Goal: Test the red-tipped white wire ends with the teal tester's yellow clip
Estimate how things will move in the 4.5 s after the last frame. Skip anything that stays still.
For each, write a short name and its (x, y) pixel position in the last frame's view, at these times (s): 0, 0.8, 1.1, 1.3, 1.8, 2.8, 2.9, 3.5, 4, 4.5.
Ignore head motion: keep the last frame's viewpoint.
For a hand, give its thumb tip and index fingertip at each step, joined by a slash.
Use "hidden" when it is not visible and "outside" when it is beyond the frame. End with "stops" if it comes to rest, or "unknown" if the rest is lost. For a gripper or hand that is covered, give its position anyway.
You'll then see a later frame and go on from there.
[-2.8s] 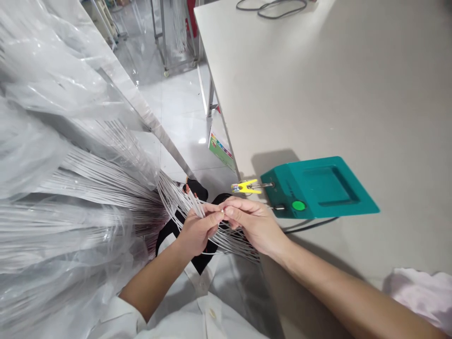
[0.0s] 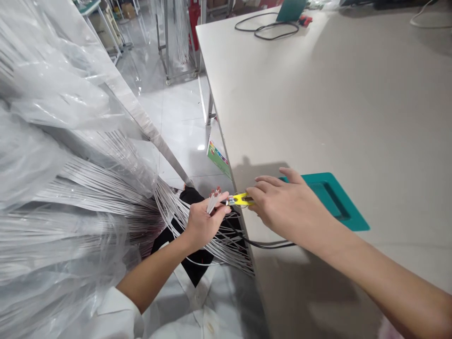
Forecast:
bunch of red-tipped white wires: (211, 204) (195, 206) (193, 214) (192, 217) (191, 218) (195, 217) (187, 212) (190, 212) (196, 217) (190, 216)
yellow clip: (242, 200) (233, 206) (228, 209) stops
left hand: (229, 208)/(228, 194) (217, 209)/(214, 196) (219, 220)/(217, 219) (218, 223)/(215, 223) (211, 224)/(214, 226) (216, 223)/(222, 235) (205, 212)/(216, 215) (212, 214)/(213, 213) (217, 223)/(218, 224) (213, 221)/(214, 227)
right hand: (255, 196)/(253, 200) (240, 211)/(234, 198) (223, 219)/(213, 212) (221, 220)/(216, 214) (221, 220)/(218, 208) (218, 221)/(216, 228) (217, 221)/(216, 227) (221, 219)/(214, 216) (220, 218)/(220, 222) (224, 218)/(219, 218)

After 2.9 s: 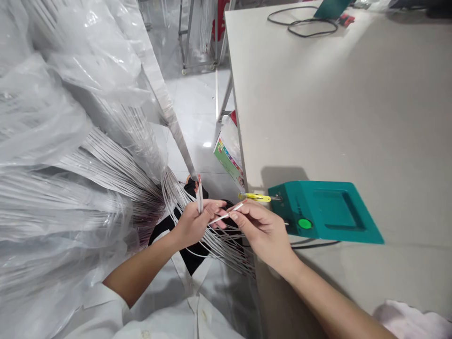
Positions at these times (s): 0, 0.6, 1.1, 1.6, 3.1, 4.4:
bunch of red-tipped white wires: (200, 200) (203, 200) (208, 206) (203, 204) (204, 213) (213, 212)
left hand: (220, 202)/(228, 207) (226, 205)/(227, 204) (230, 214)/(229, 215) (227, 212)/(226, 218) (232, 219)/(231, 223) (231, 220)/(233, 225)
right hand: (231, 212)/(229, 218) (235, 211)/(228, 207) (234, 210)/(234, 214) (238, 210)/(234, 210) (233, 213)/(228, 215) (237, 220)/(235, 222)

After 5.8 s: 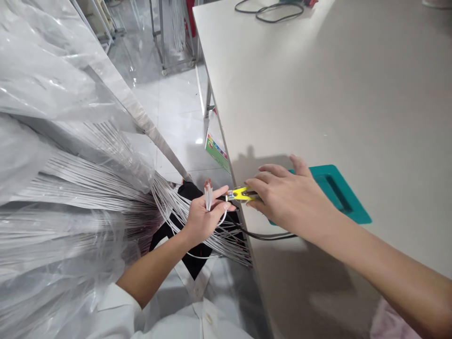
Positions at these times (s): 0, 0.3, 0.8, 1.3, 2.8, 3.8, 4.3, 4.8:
bunch of red-tipped white wires: (208, 200) (205, 202) (188, 206) (196, 221) (189, 212) (187, 217) (191, 210) (201, 208)
left hand: (230, 203)/(228, 188) (228, 204)/(226, 189) (213, 209)/(209, 207) (219, 225)/(218, 228) (210, 212)/(214, 212) (215, 218)/(216, 222) (220, 221)/(212, 219) (224, 216)/(218, 214)
right hand: (249, 197)/(250, 189) (242, 203)/(242, 182) (235, 215)/(226, 210) (217, 219)/(212, 218) (217, 221)/(209, 218) (222, 214)/(217, 216) (230, 219)/(227, 222) (240, 220)/(227, 216)

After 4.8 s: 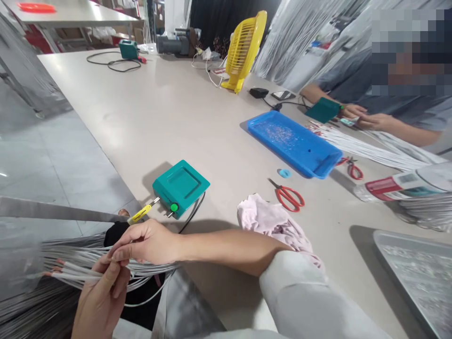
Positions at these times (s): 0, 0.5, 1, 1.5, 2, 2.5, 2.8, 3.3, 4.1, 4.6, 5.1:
bunch of red-tipped white wires: (79, 272) (88, 265) (86, 284) (80, 291) (74, 294) (90, 288) (89, 291) (86, 294) (95, 297) (95, 277) (103, 249)
yellow clip: (141, 213) (141, 213) (141, 213) (141, 213) (141, 213) (141, 213) (141, 213) (141, 213) (141, 213) (141, 213) (138, 223)
left hand: (119, 256)/(121, 255) (124, 252)/(125, 255) (114, 259)/(123, 260) (112, 262)/(119, 263) (108, 265)/(114, 261) (119, 262)/(124, 261) (117, 264)/(122, 264) (112, 267)/(120, 267) (111, 278)/(120, 272) (117, 264)/(121, 254) (122, 240)/(123, 223)
right hand: (111, 259)/(110, 259) (118, 248)/(118, 248) (127, 254)/(126, 257) (115, 255)/(110, 254) (118, 256)/(122, 263) (117, 252)/(122, 260) (123, 257)/(120, 261) (114, 263)/(111, 263) (107, 270)/(119, 268) (126, 243)/(123, 239) (142, 218)/(141, 216)

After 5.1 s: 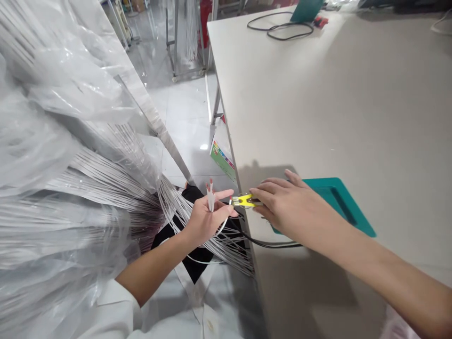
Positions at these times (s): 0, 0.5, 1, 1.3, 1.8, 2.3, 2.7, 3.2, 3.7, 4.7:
bunch of red-tipped white wires: (210, 201) (215, 201) (210, 203) (201, 205) (203, 218) (199, 226) (218, 223) (221, 220) (209, 210) (206, 216)
left hand: (232, 206)/(233, 192) (237, 210)/(235, 194) (233, 210)/(231, 194) (227, 212)/(223, 202) (227, 224)/(227, 230) (223, 236)/(222, 233) (231, 232)/(233, 234) (232, 228)/(230, 235) (220, 211)/(224, 209) (228, 217)/(229, 223)
right hand: (257, 201)/(253, 198) (263, 199)/(259, 205) (250, 204)/(245, 187) (250, 209)/(246, 194) (227, 222)/(222, 219) unknown

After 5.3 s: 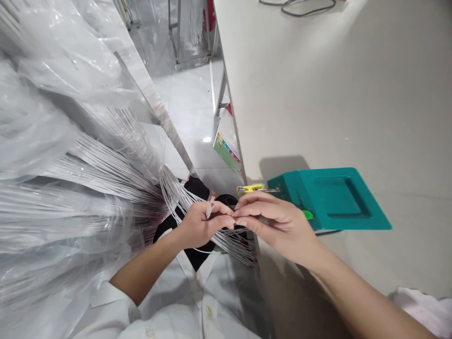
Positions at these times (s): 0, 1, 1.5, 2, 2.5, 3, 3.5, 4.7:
bunch of red-tipped white wires: (209, 209) (211, 211) (206, 208) (201, 201) (215, 192) (220, 193) (219, 195) (206, 209)
left hand: (236, 218)/(234, 227) (232, 213)/(234, 218) (231, 209)/(229, 212) (228, 204)/(228, 200) (237, 197)/(237, 184) (239, 199)/(239, 185) (236, 200)/(236, 186) (227, 214)/(230, 218)
right hand: (238, 217)/(234, 221) (238, 211)/(235, 211) (240, 209)/(233, 206) (252, 203)/(250, 199) (261, 189)/(264, 193) (260, 189)/(263, 191) (249, 201)/(251, 174) (241, 211)/(236, 201)

